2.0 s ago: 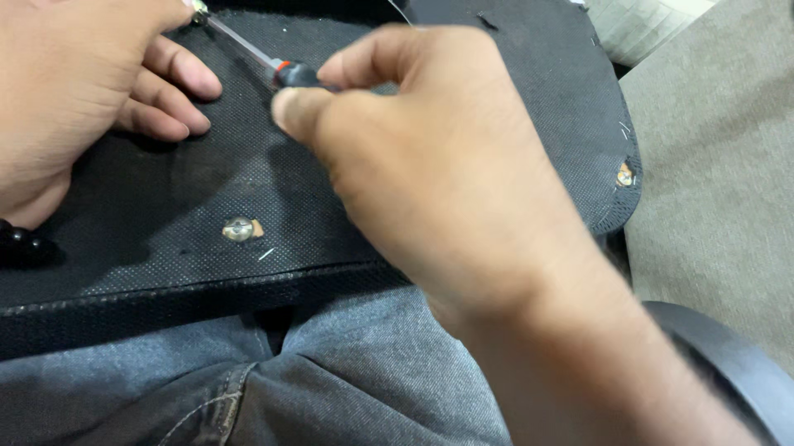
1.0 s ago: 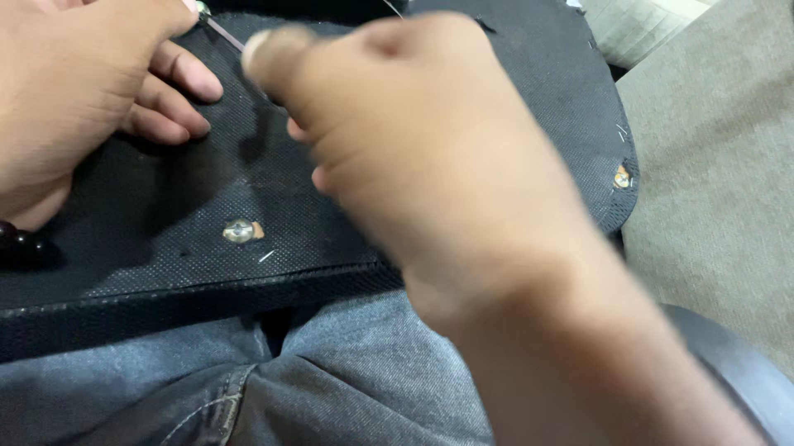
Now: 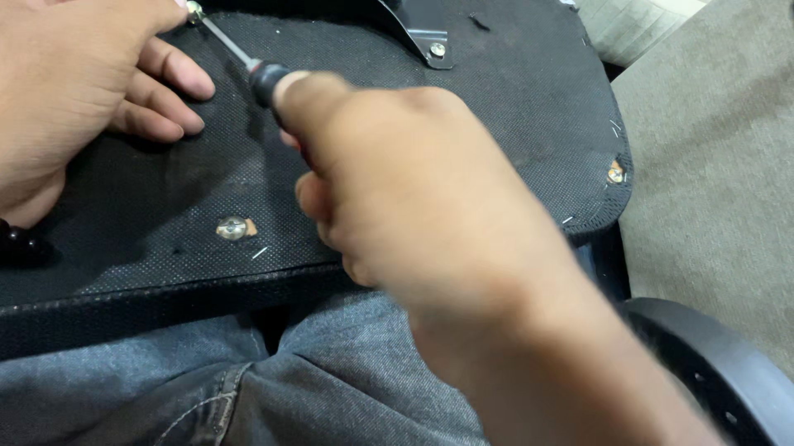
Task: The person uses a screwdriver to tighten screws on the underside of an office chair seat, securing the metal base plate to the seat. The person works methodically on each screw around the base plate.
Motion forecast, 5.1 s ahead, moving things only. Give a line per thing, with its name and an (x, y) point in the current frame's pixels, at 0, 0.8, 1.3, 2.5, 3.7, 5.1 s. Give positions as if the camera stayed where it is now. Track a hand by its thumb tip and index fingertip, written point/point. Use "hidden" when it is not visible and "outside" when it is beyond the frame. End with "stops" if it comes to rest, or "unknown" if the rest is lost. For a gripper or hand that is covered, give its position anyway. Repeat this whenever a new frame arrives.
black and red screwdriver: (270, 82) (331, 62) (302, 94) (304, 95) (331, 71) (255, 106)
small silver screw: (192, 11) (195, 11) (192, 14) (196, 15) (183, 12) (174, 19)
left hand: (175, 12)/(189, 81) (185, 6)/(193, 70) (180, 14)/(192, 80) (179, 10)/(185, 46) (159, 26)/(176, 76) (156, 10)/(181, 64)
right hand: (300, 92)/(290, 174) (442, 23)/(420, 63) (356, 84)/(324, 131) (335, 102)/(361, 130) (356, 120)/(353, 68) (276, 119)/(283, 198)

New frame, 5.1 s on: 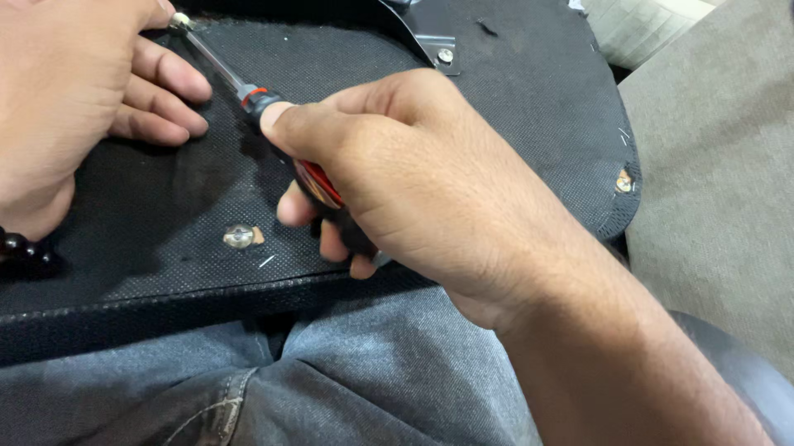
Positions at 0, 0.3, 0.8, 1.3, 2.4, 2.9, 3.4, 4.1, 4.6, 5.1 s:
black and red screwdriver: (263, 109) (267, 116) (289, 99) (327, 82) (287, 103) (293, 110) (284, 109) (278, 113) (263, 128) (258, 111)
left hand: (163, 11)/(187, 64) (161, 15)/(173, 35) (165, 13)/(171, 32) (171, 9)/(176, 33) (180, 7)/(191, 53) (182, 7)/(192, 58) (171, 7)/(170, 39) (172, 11)/(181, 57) (173, 8)/(188, 66) (173, 12)/(196, 87)
right hand: (284, 122)/(290, 201) (256, 126)/(279, 178) (284, 135)/(309, 117) (425, 73)/(360, 100) (301, 96)/(297, 142) (321, 103)/(310, 149) (307, 111)/(306, 148) (300, 110)/(290, 168) (266, 165)/(286, 154) (275, 110)/(265, 162)

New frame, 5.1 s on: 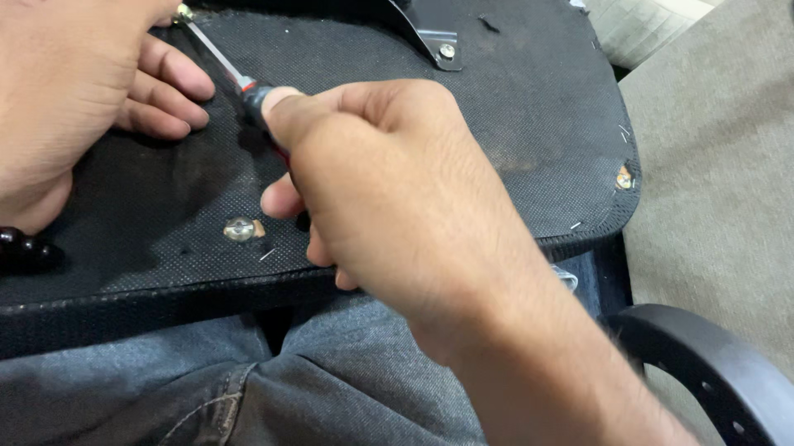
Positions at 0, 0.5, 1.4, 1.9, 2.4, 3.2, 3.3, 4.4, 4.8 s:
black and red screwdriver: (258, 102) (262, 112) (236, 118) (286, 106) (171, 110) (121, 143) (189, 110) (279, 103) (318, 81)
left hand: (172, 1)/(194, 79) outside/(188, 78) outside/(174, 28) (136, 2)/(159, 27) (154, 20)/(184, 50) (185, 43)/(194, 73) (185, 40)/(193, 70) (174, 5)/(186, 51) (172, 12)/(184, 37)
right hand: (275, 100)/(264, 154) (262, 128)/(285, 149) (237, 143)/(279, 174) (295, 135)/(304, 102) outside/(234, 35) (249, 127)/(263, 162) (268, 133)/(274, 184) (302, 82)/(313, 170) (316, 62)/(368, 136)

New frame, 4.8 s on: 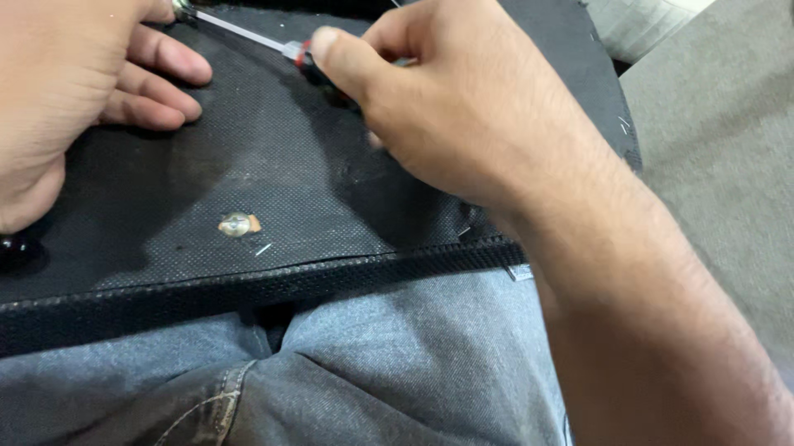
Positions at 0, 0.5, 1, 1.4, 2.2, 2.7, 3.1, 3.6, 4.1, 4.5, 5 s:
black and red screwdriver: (315, 66) (269, 74) (273, 79) (255, 78) (254, 74) (275, 95) (271, 67) (259, 66) (253, 95) (231, 46) (227, 103)
small silver screw: (181, 7) (175, 4) outside (178, 5) (181, 0) (177, 1) outside outside outside outside outside
left hand: outside/(178, 24) outside/(166, 14) outside/(181, 39) outside/(176, 12) outside/(186, 64) outside/(185, 33) outside/(168, 9) outside/(167, 25) outside/(165, 35) outside/(160, 20) outside/(171, 26)
right hand: (312, 44)/(367, 124) (267, 64)/(332, 140) (254, 76)/(313, 146) (250, 85)/(306, 158) (268, 98)/(306, 164) (264, 120)/(303, 130) (282, 81)/(325, 144) (280, 73)/(330, 160) (249, 125)/(296, 121) (244, 51)/(273, 136) (220, 132)/(274, 149)

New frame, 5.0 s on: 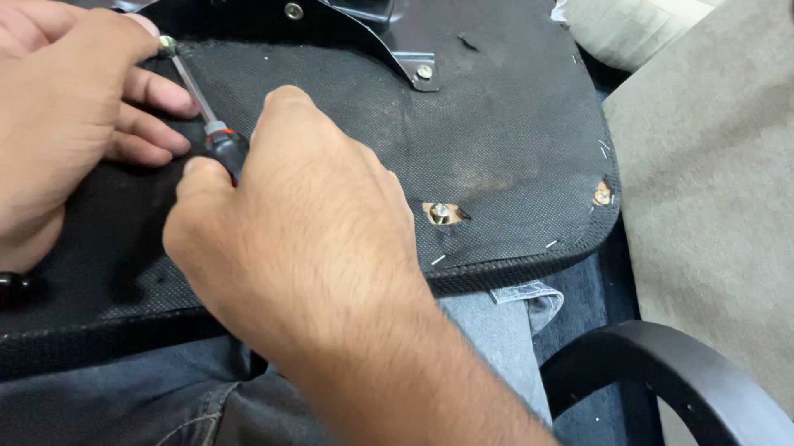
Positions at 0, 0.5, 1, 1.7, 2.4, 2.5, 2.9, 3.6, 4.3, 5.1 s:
black and red screwdriver: (227, 149) (233, 104) (266, 127) (300, 109) (241, 112) (249, 121) (235, 122) (222, 115) (210, 172) (239, 132)
small silver screw: (166, 45) (186, 51) (184, 49) (180, 40) (180, 32) (172, 39) (172, 46) hidden hidden hidden
left hand: (148, 23)/(177, 71) (149, 39)/(177, 70) (161, 54)/(175, 76) (160, 42)/(172, 68) (143, 49)/(178, 83) (142, 49)/(175, 83) (151, 35)/(167, 61) (146, 54)/(179, 93) (145, 54)/(176, 89) (152, 62)/(184, 97)
right hand: (220, 178)/(273, 187) (201, 64)/(244, 170) (271, 147)/(302, 198) (277, 112)/(315, 124) (250, 104)/(303, 158) (259, 90)/(297, 179) (278, 144)/(303, 221) (233, 127)/(288, 211) (210, 150)/(198, 174) (230, 141)/(267, 193)

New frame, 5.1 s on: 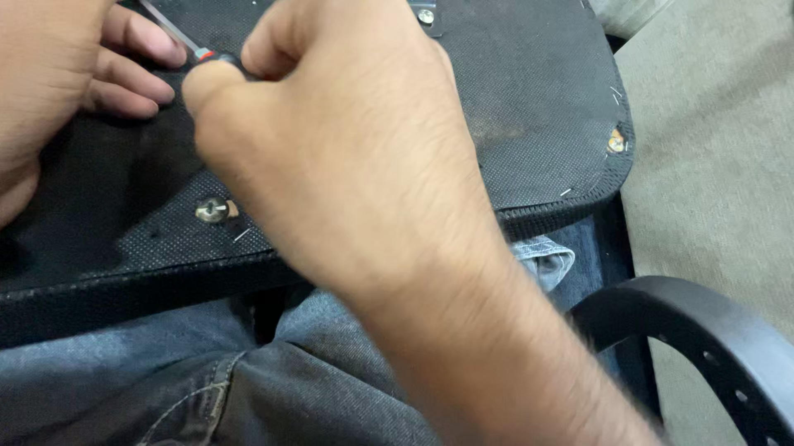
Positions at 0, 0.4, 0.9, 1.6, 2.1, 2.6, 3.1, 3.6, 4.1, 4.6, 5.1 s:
black and red screwdriver: (218, 62) (197, 50) (220, 66) (225, 75) (194, 94) (211, 85) (272, 61) (252, 110) (259, 63) (276, 82) (250, 66)
left hand: (124, 13)/(161, 56) (106, 5)/(159, 54) (54, 2)/(109, 15) outside/(131, 44) outside/(140, 68) (77, 11)/(123, 17) outside/(133, 26) (127, 12)/(154, 35) (122, 21)/(164, 70) outside/(157, 58) outside/(163, 46)
right hand: (210, 72)/(252, 135) (241, 90)/(263, 155) (245, 67)/(268, 117) (225, 103)/(267, 128) (123, 102)/(155, 143) (200, 136)/(226, 135) (313, 31)/(243, 51) (286, 88)/(243, 124) (276, 58)/(287, 132) (311, 126)/(308, 95) (254, 58)/(257, 86)

